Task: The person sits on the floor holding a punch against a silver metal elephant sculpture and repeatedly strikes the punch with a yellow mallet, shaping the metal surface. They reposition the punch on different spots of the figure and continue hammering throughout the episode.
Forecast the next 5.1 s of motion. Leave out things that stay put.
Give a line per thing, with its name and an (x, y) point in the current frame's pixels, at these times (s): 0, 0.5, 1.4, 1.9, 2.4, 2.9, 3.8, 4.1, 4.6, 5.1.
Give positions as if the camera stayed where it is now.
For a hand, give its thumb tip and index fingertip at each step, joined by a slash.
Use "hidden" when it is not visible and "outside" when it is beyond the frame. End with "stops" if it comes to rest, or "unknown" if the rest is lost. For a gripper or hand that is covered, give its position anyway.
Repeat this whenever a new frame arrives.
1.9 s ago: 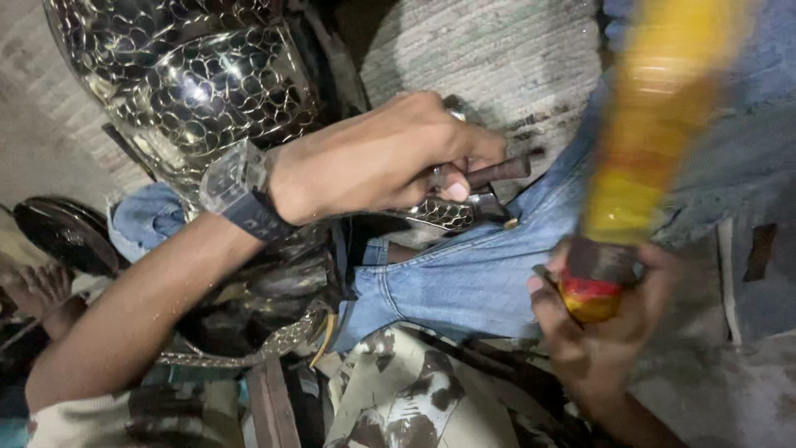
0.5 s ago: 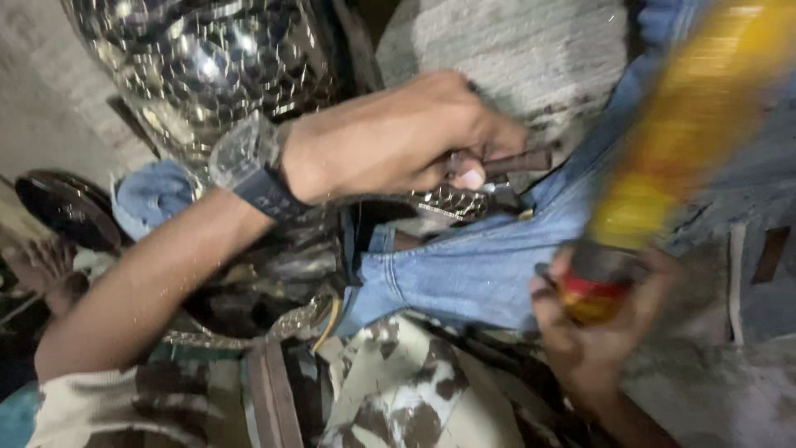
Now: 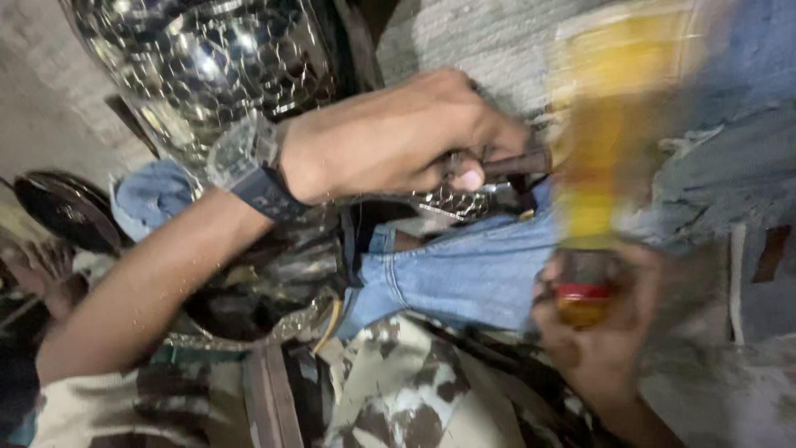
yellow taped mallet: (603, 156) (584, 161) (754, 252) (758, 251) (770, 236) (769, 219) (767, 182) (772, 109) (625, 25) (502, 127)
dark metal punch: (510, 165) (509, 167) (540, 173) (525, 185) (561, 171) (567, 137) (440, 198) (399, 218) (402, 211) hidden
left hand: (494, 169)/(479, 157) (485, 167)/(469, 160) (516, 195)/(525, 167) (479, 173)/(516, 168) (484, 152)/(557, 153) (523, 151)/(552, 131) (352, 370)/(345, 333) (440, 217)/(406, 182) (423, 204)/(408, 194) (416, 223)/(410, 199)
right hand: (537, 304)/(599, 248) (526, 300)/(587, 246) (626, 295)/(754, 282) (622, 303)/(755, 296) (620, 298)/(740, 293) (616, 293)/(730, 287) (628, 262)/(784, 227) (642, 237)/(688, 223) (664, 150)/(679, 96) (654, 99)/(653, 35)

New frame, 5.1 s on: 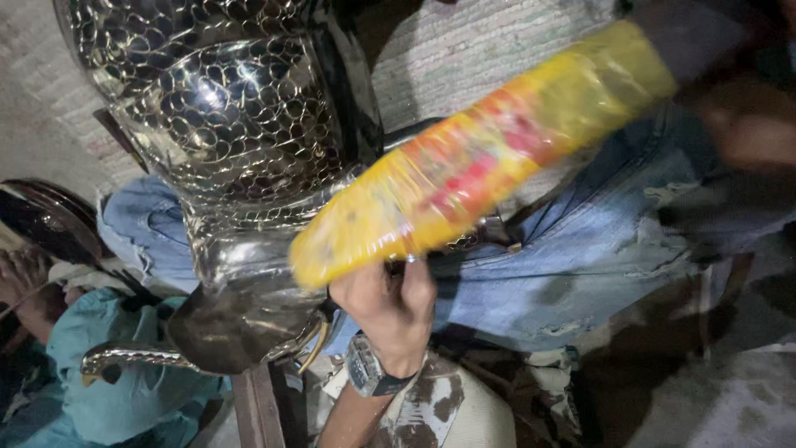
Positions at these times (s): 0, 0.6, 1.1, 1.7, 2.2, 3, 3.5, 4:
yellow taped mallet: (491, 147) (436, 145) (469, 173) (481, 191) (503, 181) (499, 183) (497, 176) (521, 163)
left hand: (407, 240)/(401, 216) (409, 235)/(402, 212) (412, 254)/(402, 233) (426, 269)/(406, 251) (417, 255)/(414, 260) (426, 263)/(410, 240) (421, 261)/(414, 253) (416, 242)/(407, 225)
right hand: (634, 128)/(634, 68) (632, 117)/(623, 56) (629, 120)/(616, 58) (663, 134)/(647, 66) (661, 129)/(641, 62) (681, 131)/(657, 56) stops

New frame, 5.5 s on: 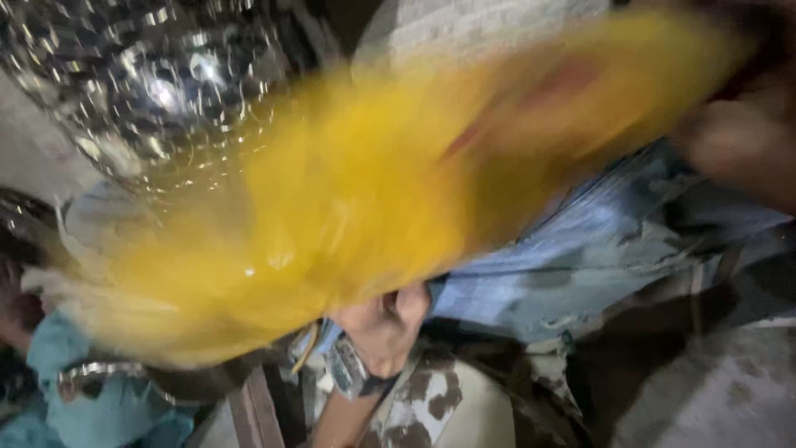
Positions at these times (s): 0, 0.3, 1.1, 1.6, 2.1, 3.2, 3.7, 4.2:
yellow taped mallet: (448, 168) (493, 156) (511, 150) (538, 152) (710, 20) (557, 233) (550, 182) (557, 162)
dark metal punch: hidden hidden hidden (387, 270) (382, 235) hidden hidden hidden
left hand: (396, 249)/(394, 227) (404, 238)/(398, 218) (406, 254)/(398, 234) (403, 257)/(401, 244) (398, 229)/(390, 215) (431, 275)/(415, 244) (420, 243)/(409, 226) (415, 244)/(405, 227)
right hand: (682, 120)/(628, 63) (681, 116)/(631, 55) (689, 121)/(637, 62) (698, 130)/(650, 74) (697, 139)/(650, 88) (707, 148)/(661, 97) stops

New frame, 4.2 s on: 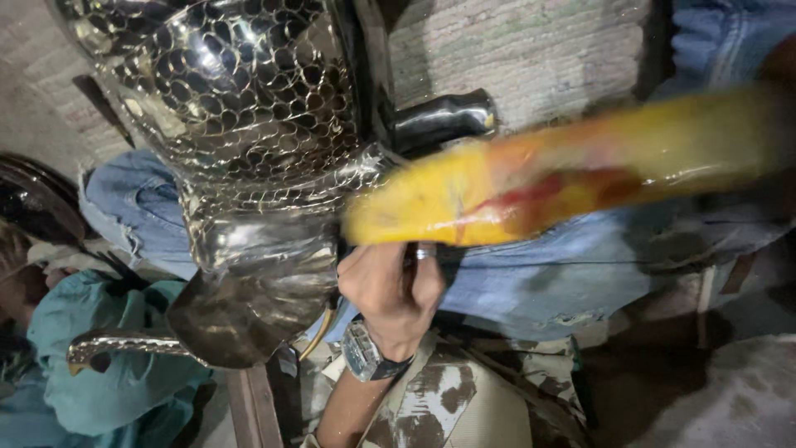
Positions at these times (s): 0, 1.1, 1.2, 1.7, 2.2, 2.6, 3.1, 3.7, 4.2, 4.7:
yellow taped mallet: (572, 168) (562, 167) (565, 193) (556, 198) (537, 172) (539, 184) (547, 191) (543, 194) (561, 254) (558, 276)
left hand: (428, 239)/(419, 222) (424, 241)/(418, 218) (425, 240)/(421, 220) (427, 244)/(417, 221) (418, 241)/(412, 223) (423, 252)/(411, 247) (420, 252)/(415, 235) (421, 246)/(416, 228) (416, 246)/(411, 228) (411, 276)/(404, 256)
right hand: (725, 161)/(684, 110) (733, 164)/(692, 115) (733, 164)/(692, 115) (735, 174)/(695, 126) (718, 173)/(691, 106) (720, 174)/(698, 95) (727, 164)/(705, 96) (730, 159)/(711, 109) (733, 189)/(705, 128) (708, 181)/(698, 137)

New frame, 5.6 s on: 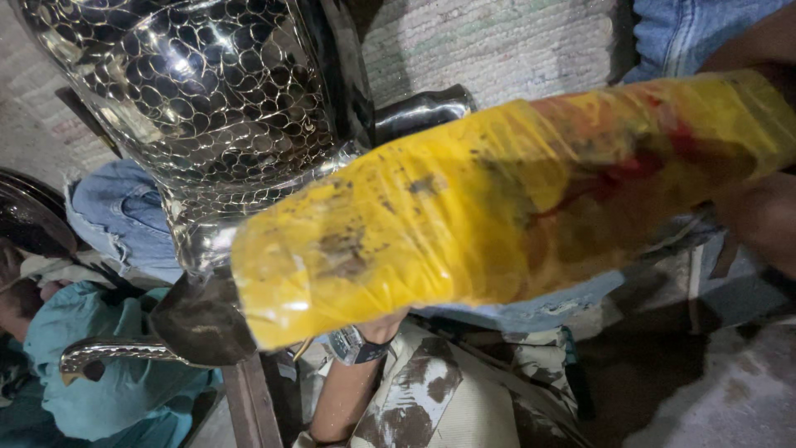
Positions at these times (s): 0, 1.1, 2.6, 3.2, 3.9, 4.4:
yellow taped mallet: (529, 199) (561, 221) (771, 155) (772, 229) (759, 291) (759, 285)
dark metal punch: hidden hidden (366, 274) (513, 205) (537, 212) (533, 200)
silver metal elephant sculpture: (230, 137) (230, 137) (230, 137) (275, 89) (293, 109) (293, 109)
left hand: (421, 229)/(410, 203) (429, 249)/(409, 217) (317, 253)/(350, 226) (450, 204)/(538, 167) (482, 180)/(545, 189) (468, 171)/(545, 174)
right hand: (686, 162)/(680, 119) (693, 166)/(687, 125) outside/(771, 140) (786, 195)/(793, 201) (718, 257)/(761, 259) (698, 249)/(763, 263)

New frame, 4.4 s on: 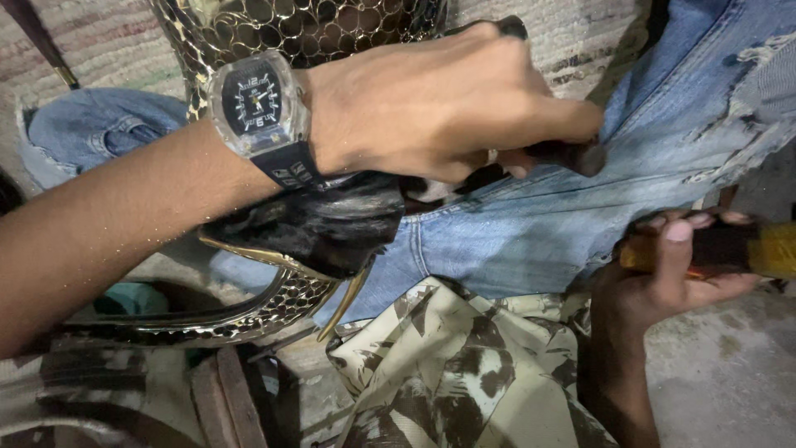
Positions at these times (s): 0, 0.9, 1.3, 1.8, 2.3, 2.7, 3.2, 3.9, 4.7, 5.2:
yellow taped mallet: (734, 249) (729, 217) (723, 276) (719, 270) (753, 301) (730, 274) (624, 193) (618, 193) (674, 237) (742, 295)
dark metal punch: (566, 154) (570, 185) (577, 190) (575, 189) (587, 190) (583, 188) hidden hidden (586, 186) (589, 189)
left hand: (495, 129)/(580, 125) (516, 152)/(571, 148) (521, 145)/(571, 153) (508, 154)/(577, 151) (528, 145)/(575, 146) (524, 145)/(567, 149) (521, 157)/(572, 149) (515, 148)/(579, 152) (523, 146)/(561, 150) (536, 157)/(566, 146)
right hand: (679, 221)/(732, 231) (652, 207)/(746, 218) (648, 217)/(747, 214) (635, 231)/(696, 205) (670, 205)/(734, 213) (650, 218)/(720, 212) (662, 258)/(714, 214) (686, 239)/(698, 209) (662, 216)/(728, 206) (661, 260)/(692, 196)

